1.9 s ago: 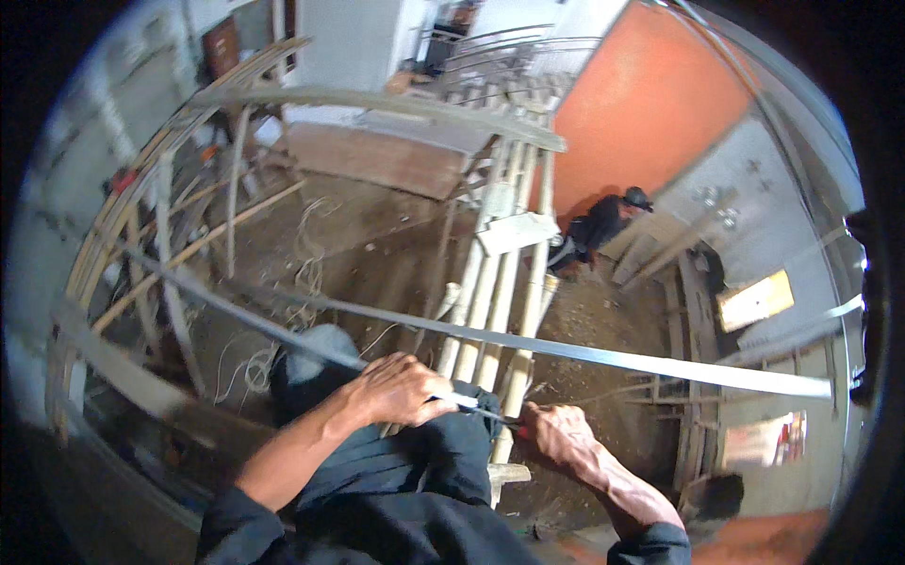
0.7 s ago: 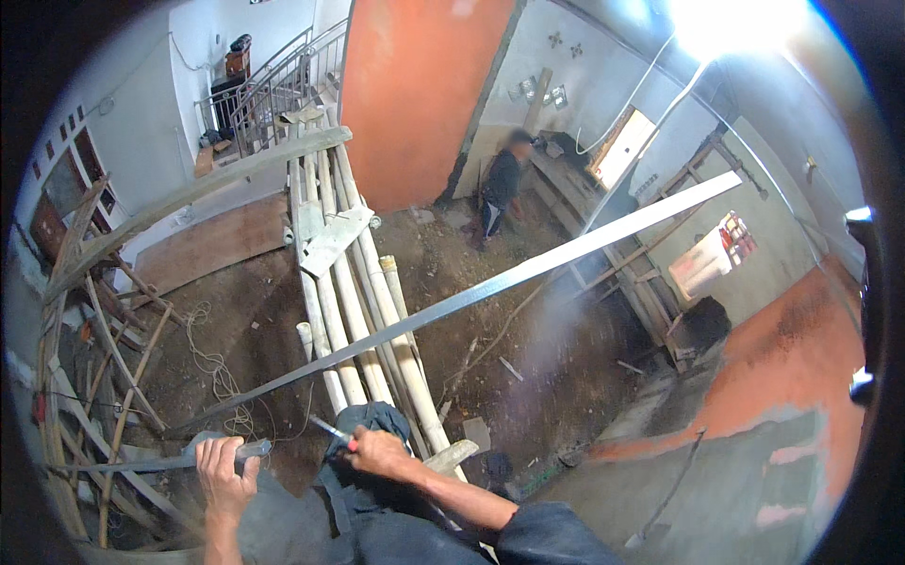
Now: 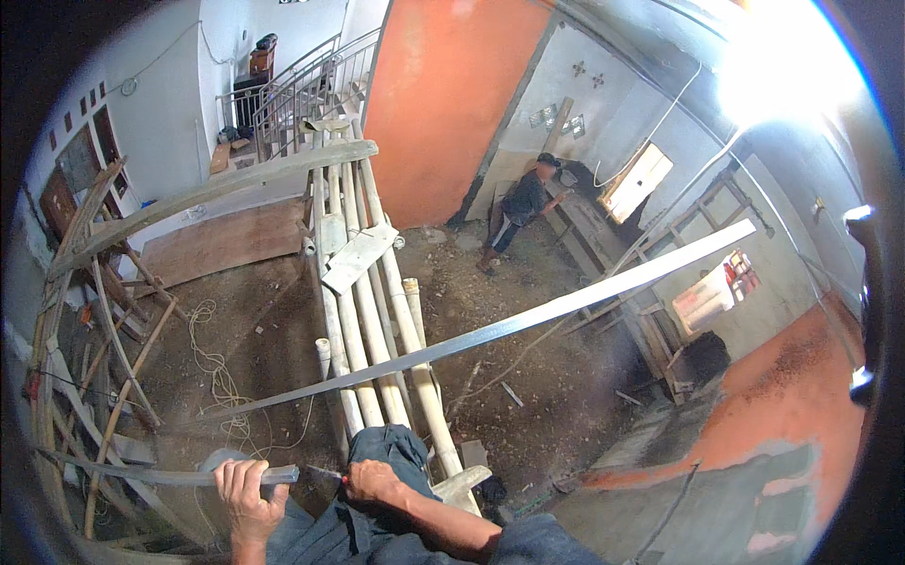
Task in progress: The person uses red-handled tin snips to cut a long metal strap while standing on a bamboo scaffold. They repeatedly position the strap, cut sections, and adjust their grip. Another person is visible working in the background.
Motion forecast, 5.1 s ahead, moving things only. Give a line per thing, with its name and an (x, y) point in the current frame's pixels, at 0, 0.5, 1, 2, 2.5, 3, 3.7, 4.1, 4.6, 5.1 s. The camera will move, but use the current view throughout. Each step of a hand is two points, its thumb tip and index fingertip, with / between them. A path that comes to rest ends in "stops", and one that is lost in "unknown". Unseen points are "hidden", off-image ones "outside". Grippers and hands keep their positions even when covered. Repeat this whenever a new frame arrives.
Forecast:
red-handled tin snips: (341, 477) (341, 471) (345, 467) (342, 466) (347, 455) stops
left hand: (286, 482)/(262, 468) (275, 482)/(262, 468) (272, 478)/(260, 465) (267, 476)/(261, 466) (277, 483)/(263, 465) (278, 485)/(263, 464) (290, 493)/(266, 467) stops
right hand: (348, 483)/(358, 479) (345, 478)/(356, 475) (348, 476)/(360, 472) (350, 475)/(357, 471) (348, 464)/(351, 457) (350, 465)/(352, 459) (347, 464)/(352, 457) (347, 468)/(356, 460) stops

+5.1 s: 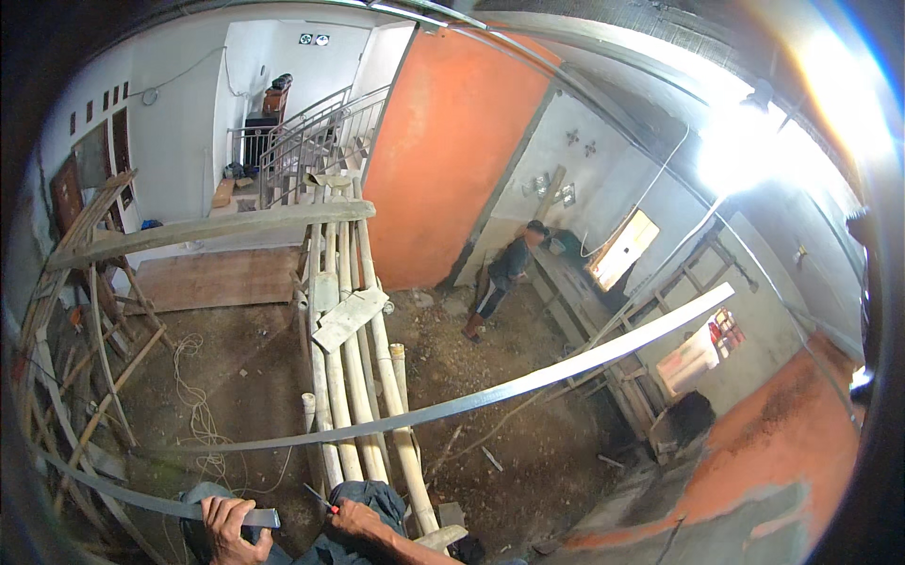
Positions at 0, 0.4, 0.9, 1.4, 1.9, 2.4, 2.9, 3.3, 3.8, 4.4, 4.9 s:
red-handled tin snips: (330, 506) (332, 505) (333, 505) (338, 501) (355, 506) (327, 512) (323, 525) (327, 526) (338, 511) stops
long grey metal strap: (133, 497) (131, 498) (127, 496) (126, 493) (118, 497) (115, 499) (115, 504) (118, 507) stops
left hand: (265, 532)/(249, 506) (266, 534)/(251, 507) (264, 529)/(250, 509) (262, 522)/(250, 511) (266, 526)/(256, 507) (266, 528)/(257, 515) (278, 535)/(262, 517) (282, 541)/(269, 517) (273, 538)/(262, 524) (292, 546)/(274, 521) (297, 547)/(280, 522)
right hand: (329, 516)/(339, 511) (337, 518)/(345, 516) (336, 518)/(335, 506) (341, 512)/(343, 509) (341, 525)/(339, 519) (309, 515)/(312, 511) (306, 536)/(308, 538) (312, 540)/(321, 548) (310, 525)/(316, 519) (306, 531)/(309, 512) (311, 535)/(313, 514)

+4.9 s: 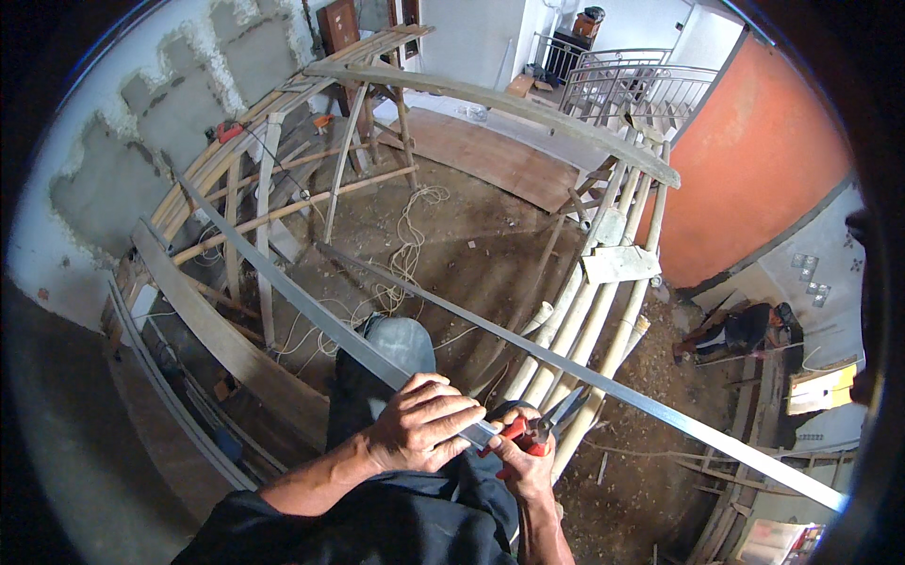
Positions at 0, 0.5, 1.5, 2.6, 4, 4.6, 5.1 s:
red-handled tin snips: (536, 431) (537, 434) (514, 411) (573, 431) (560, 411) (537, 403) (539, 401)
long grey metal strap: (294, 294) (301, 296) (304, 319) (324, 295) (261, 294) (264, 297) (277, 285)
left hand: (468, 440)/(481, 409) (477, 445)/(486, 412) (451, 468)/(452, 424) (491, 429)/(503, 409) (478, 455)/(475, 439) (488, 473)/(474, 435) (491, 459)/(467, 411)
right hand: (491, 438)/(506, 419) (490, 439)/(506, 418) (463, 452)/(455, 427) (521, 432)/(538, 419) (500, 444)/(515, 413) (512, 450)/(504, 413) (506, 429)/(498, 404)

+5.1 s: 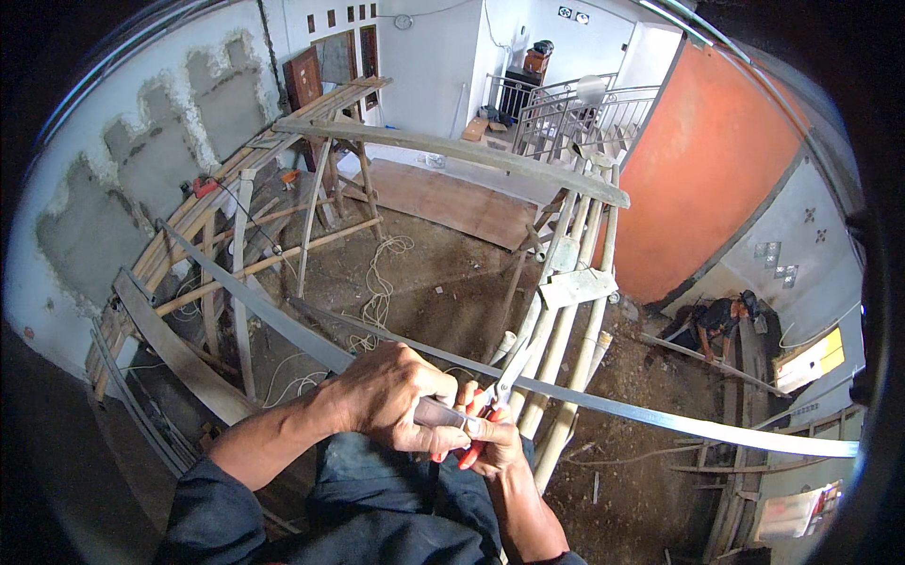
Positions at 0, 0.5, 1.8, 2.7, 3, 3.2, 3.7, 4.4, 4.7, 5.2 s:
red-handled tin snips: (495, 400) (496, 400) (506, 436) (491, 460) (558, 462) (643, 474) (709, 512) (591, 433) (459, 447) (450, 449)
long grey metal strap: (271, 316) (289, 323) (320, 349) (320, 344) (322, 345) (322, 345) (321, 341) (325, 346) stops
left hand: (457, 447)/(434, 412) (452, 436)/(441, 415) (476, 450)/(431, 427) (449, 420)/(417, 406) (452, 421)/(422, 406) (447, 421)/(425, 409) (448, 423)/(427, 408) (440, 439)/(428, 407) (438, 450)/(443, 408) (436, 450)/(446, 416)
right hand: (469, 425)/(462, 408) (472, 425)/(461, 409) (484, 440)/(480, 427) (483, 452)/(474, 451) (553, 446)/(547, 456) (652, 453)/(640, 464) (714, 488)/(715, 483) (574, 429)/(594, 422) (461, 459)/(473, 439) (457, 459)/(466, 437)

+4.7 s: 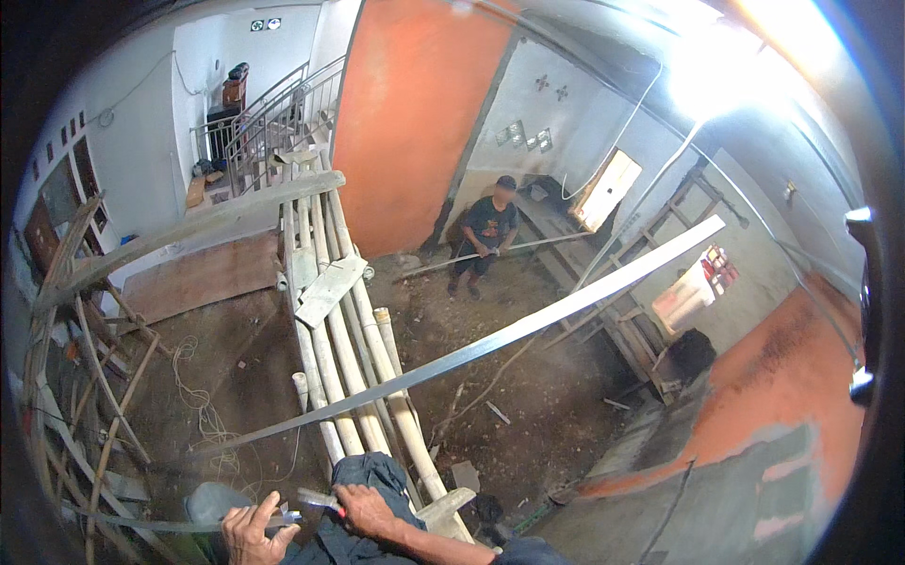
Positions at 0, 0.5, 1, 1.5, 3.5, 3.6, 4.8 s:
left hand: (303, 532)/(274, 498) (303, 532)/(281, 502) (303, 531)/(277, 504) (290, 537)/(275, 509) (281, 524)/(274, 515) stops

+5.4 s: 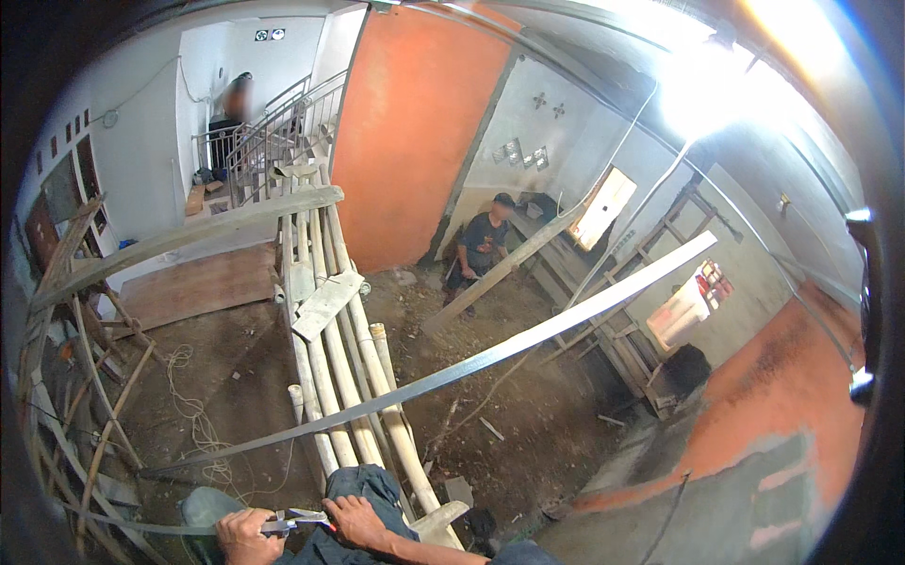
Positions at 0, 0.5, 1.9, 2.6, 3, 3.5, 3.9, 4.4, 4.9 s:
red-handled tin snips: (324, 518) (327, 516) (336, 497) (334, 500) (332, 501) (331, 502) (328, 502) stops
left hand: (283, 528)/(273, 521) (284, 529)/(273, 521) (294, 533)/(279, 522) (301, 545)/(278, 519) (301, 546)/(274, 523) (304, 544)/(274, 526) (298, 547)/(275, 526) (271, 537)/(270, 523) (253, 534)/(254, 520)
right hand: (335, 522)/(326, 500) (336, 522)/(328, 495) (342, 506)/(347, 493) (345, 515)/(347, 496) (344, 516)/(346, 496) stops

